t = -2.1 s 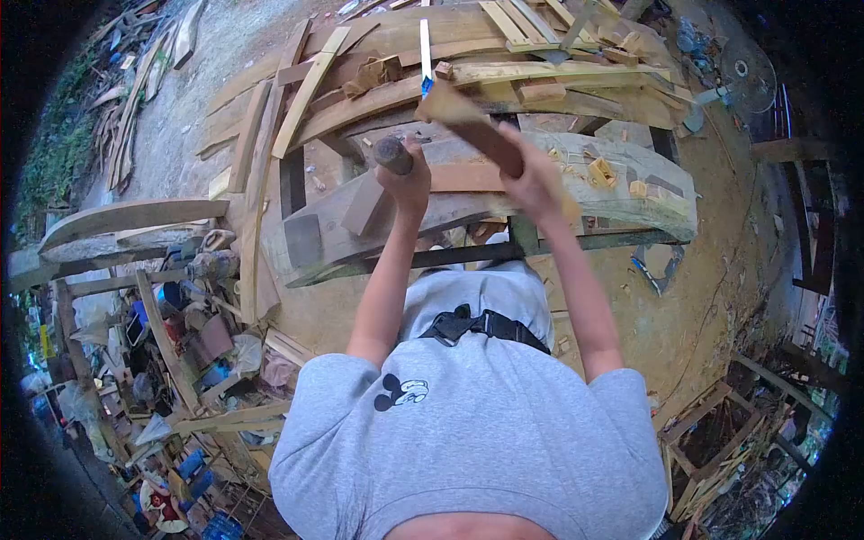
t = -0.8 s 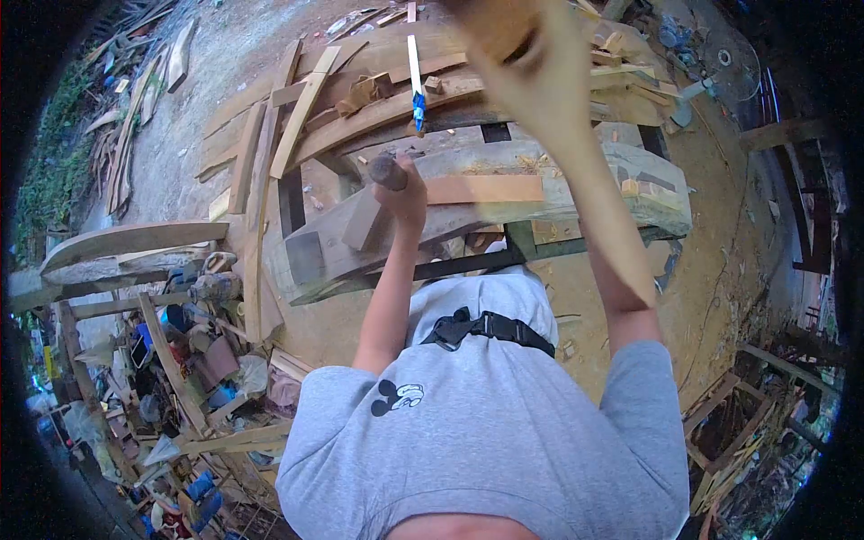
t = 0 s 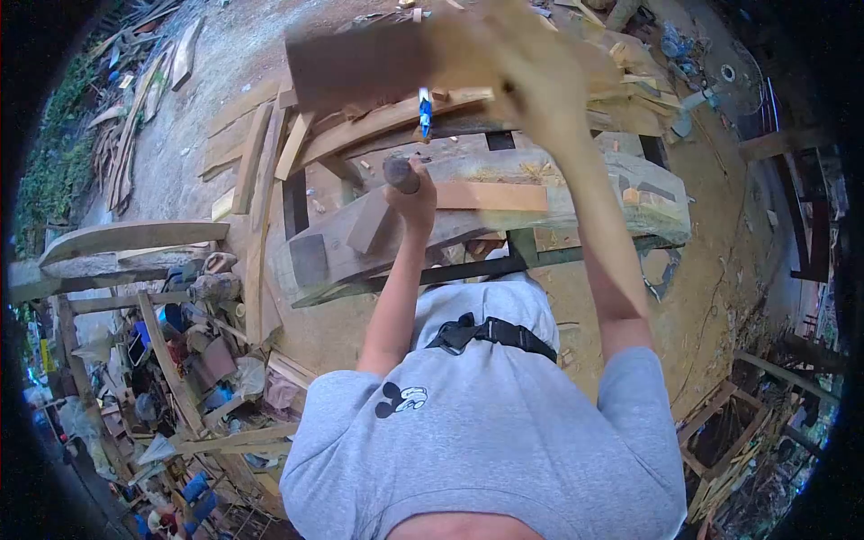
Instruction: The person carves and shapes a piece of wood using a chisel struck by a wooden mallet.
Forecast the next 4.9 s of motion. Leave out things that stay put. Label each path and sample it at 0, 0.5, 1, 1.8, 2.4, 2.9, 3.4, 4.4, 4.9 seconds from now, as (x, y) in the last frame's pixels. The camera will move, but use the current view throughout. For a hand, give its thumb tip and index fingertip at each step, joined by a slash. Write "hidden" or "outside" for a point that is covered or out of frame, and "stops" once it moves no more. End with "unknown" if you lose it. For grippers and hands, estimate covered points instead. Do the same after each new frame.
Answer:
wood-handled chisel: (406, 180) (405, 171) (406, 169) (410, 160) (403, 165) (404, 156) (413, 153) (364, 176) (350, 170)
thick wooden mallet block: (445, 61) (557, 21) (493, 57) (548, 43) (476, 115) (457, 84) (509, 14) (508, 187) (503, 197)
left hand: (415, 161)/(415, 164) (415, 154)/(416, 162) (417, 151)/(418, 155) (421, 146)/(421, 157) (415, 142)/(415, 153) (417, 135)/(417, 149) (427, 135)/(429, 146) (344, 153)/(348, 166) (317, 144)/(326, 163)
right hand: (496, 74)/(468, 31) (482, 77)/(515, 2) (481, 104)/(527, 38) (508, 69)/(550, 22) (479, 122)/(453, 84) (493, 78)/(460, 46) (514, 48)/outside (509, 203)/(511, 180) (509, 205)/(504, 179)

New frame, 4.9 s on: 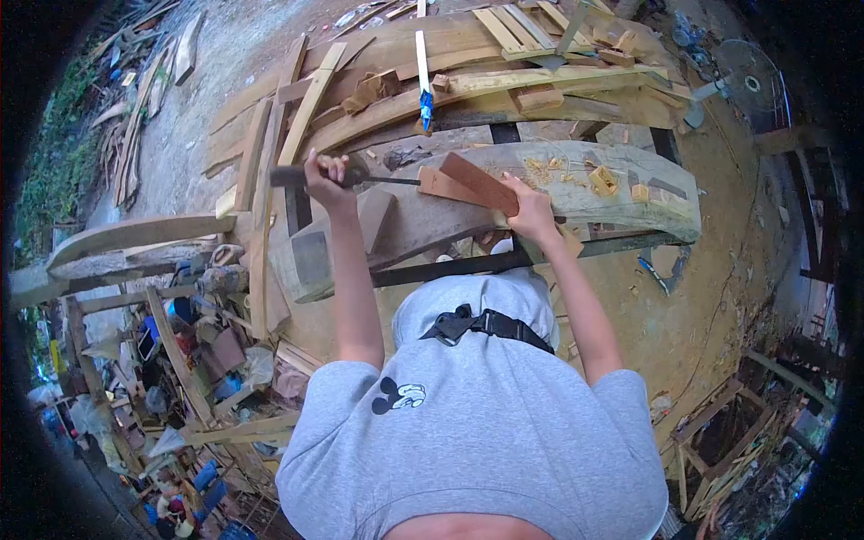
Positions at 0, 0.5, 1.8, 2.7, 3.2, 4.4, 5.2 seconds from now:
wood-handled chisel: (346, 177) (370, 162) (397, 148) (405, 147) (409, 147) (424, 140) (405, 144)
thick wooden mallet block: (505, 200) (542, 158) (552, 165) (464, 85) (459, 15) (485, 47) (480, 63)
short reddish wooden plank: (470, 192) (470, 201) (487, 192) stops
left hand: (311, 152)/(321, 171) (373, 131)/(374, 151) (401, 121)/(405, 138) (420, 119)/(417, 132) (419, 127)/(419, 131) (433, 123)/(434, 134) (409, 120)/(413, 129)
right hand: (512, 208)/(507, 180) (545, 187)/(550, 160) (549, 189)/(564, 171) (466, 80)/(429, 69) (463, 38)/outside (505, 58)/(479, 12) (497, 68)/(461, 36)

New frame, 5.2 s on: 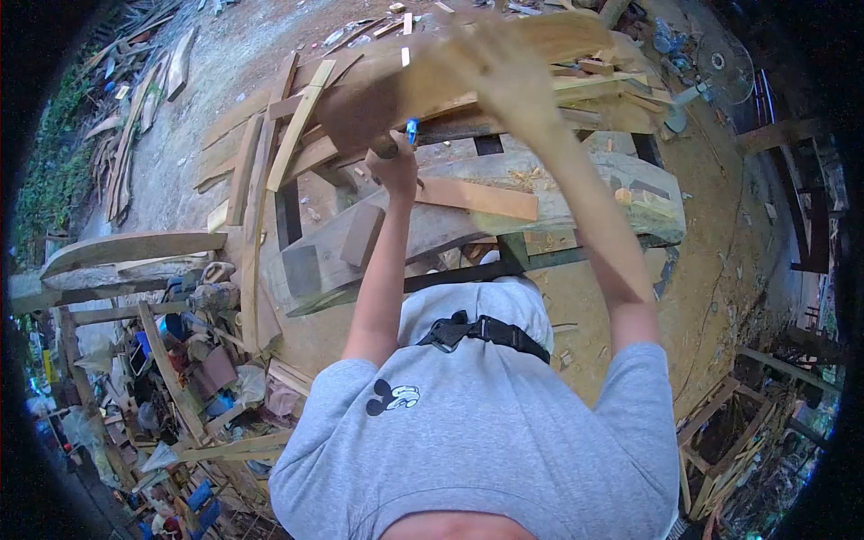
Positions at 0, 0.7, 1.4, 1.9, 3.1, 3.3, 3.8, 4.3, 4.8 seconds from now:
wood-handled chisel: (391, 155) (403, 149) (363, 170) (355, 183) (354, 174) (354, 176) (390, 155) (393, 148) (399, 148)
thick wooden mallet block: (459, 73) (441, 94) (503, 148) (488, 170) (533, 166) stops
short reddish wooden plank: (477, 197) (477, 197) (477, 197) (477, 197) (462, 200) (459, 207) (452, 215) stops
left hand: (395, 133)/(399, 141) (412, 130)/(413, 139) (345, 147)/(349, 158) (330, 162)/(340, 178) (349, 144)/(355, 163) (357, 146)/(363, 166) (396, 127)/(399, 145) (400, 122)/(396, 137) (404, 120)/(410, 136)
right hand: (476, 78)/(441, 49) (469, 90)/(490, 46) (498, 165)/(513, 140) (480, 179)/(491, 157) (478, 227)/(495, 197) (465, 236)/(488, 208) (443, 238)/(464, 193) (432, 234)/(458, 191) (431, 238)/(459, 195)

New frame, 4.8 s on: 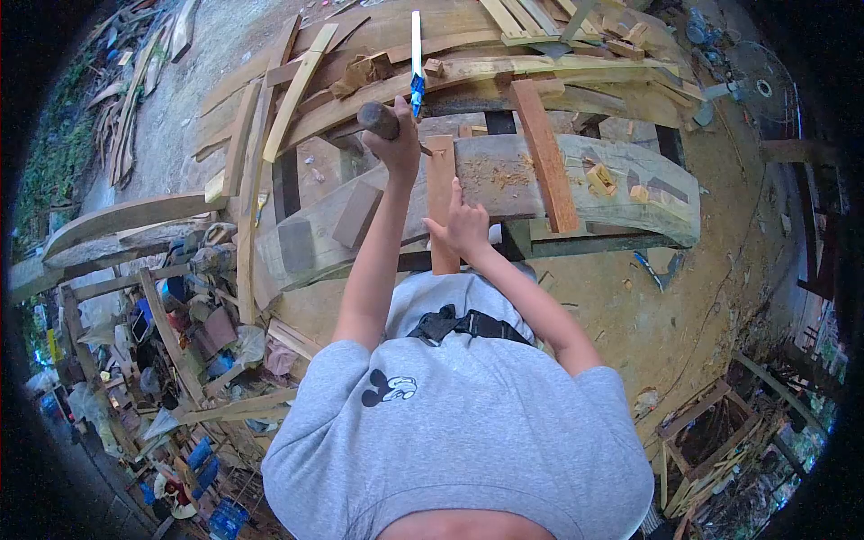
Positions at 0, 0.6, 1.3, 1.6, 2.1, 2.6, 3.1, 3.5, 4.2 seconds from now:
thick wooden mallet block: (545, 154) (545, 154) (545, 154) (545, 154) (545, 154) (545, 154) (538, 140) outside (482, 74)
right hand: (428, 223)/(461, 178) (427, 223)/(459, 180) (428, 223)/(461, 179) (426, 223)/(460, 179) (426, 223)/(459, 178) (430, 222)/(459, 179) (542, 166)/(561, 146) (526, 25)/outside (530, 87)/(489, 34)

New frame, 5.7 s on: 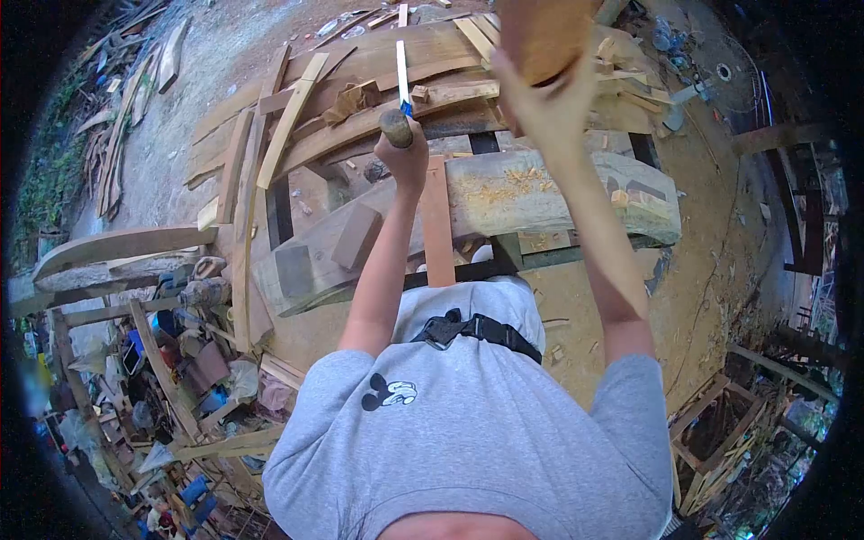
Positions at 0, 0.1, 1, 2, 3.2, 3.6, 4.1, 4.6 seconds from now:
thick wooden mallet block: (544, 40) (473, 97) (467, 93) (478, 10) (454, 33) (477, 57) (487, 25) (566, 38)
left hand: (410, 116)/(414, 133) (407, 114)/(411, 130) (399, 113)/(400, 123) (399, 116)/(406, 128) (398, 117)/(403, 128) (397, 114)/(403, 127) (403, 115)/(408, 128) (415, 118)/(415, 129)
right hand: (498, 68)/(547, 3) (503, 97)/(451, 67) (499, 81)/(452, 44) (515, 38)/outside (499, 51)/(463, 15) (498, 73)/(475, 39) (514, 61)/(501, 2) (533, 26)/outside

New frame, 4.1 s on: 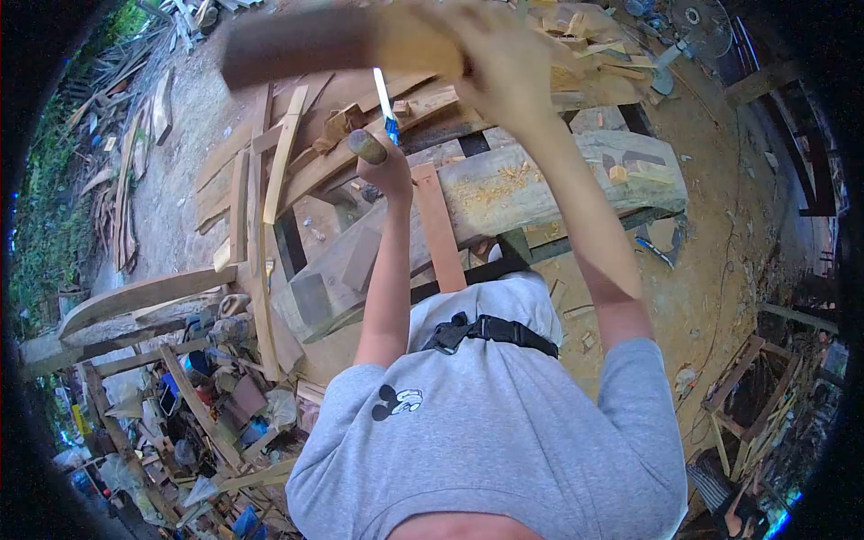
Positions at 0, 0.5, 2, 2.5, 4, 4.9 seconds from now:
wood-handled chisel: (378, 154) (388, 154) (387, 166) (384, 163) (392, 151) (369, 177)
thick wooden mallet block: (412, 38) (476, 30) (431, 118) (443, 67) hidden (516, 137)
left hand: (379, 135)/(387, 146) (392, 135)/(395, 146) (384, 133)/(391, 144) (387, 141)/(396, 153) (395, 134)/(399, 147) (361, 153)/(368, 166)
right hand: (460, 62)/(426, 10) (453, 26)/outside (455, 115)/(422, 84) (486, 79)/(436, 52) (464, 73)/(512, 8) (523, 171)/(535, 140)

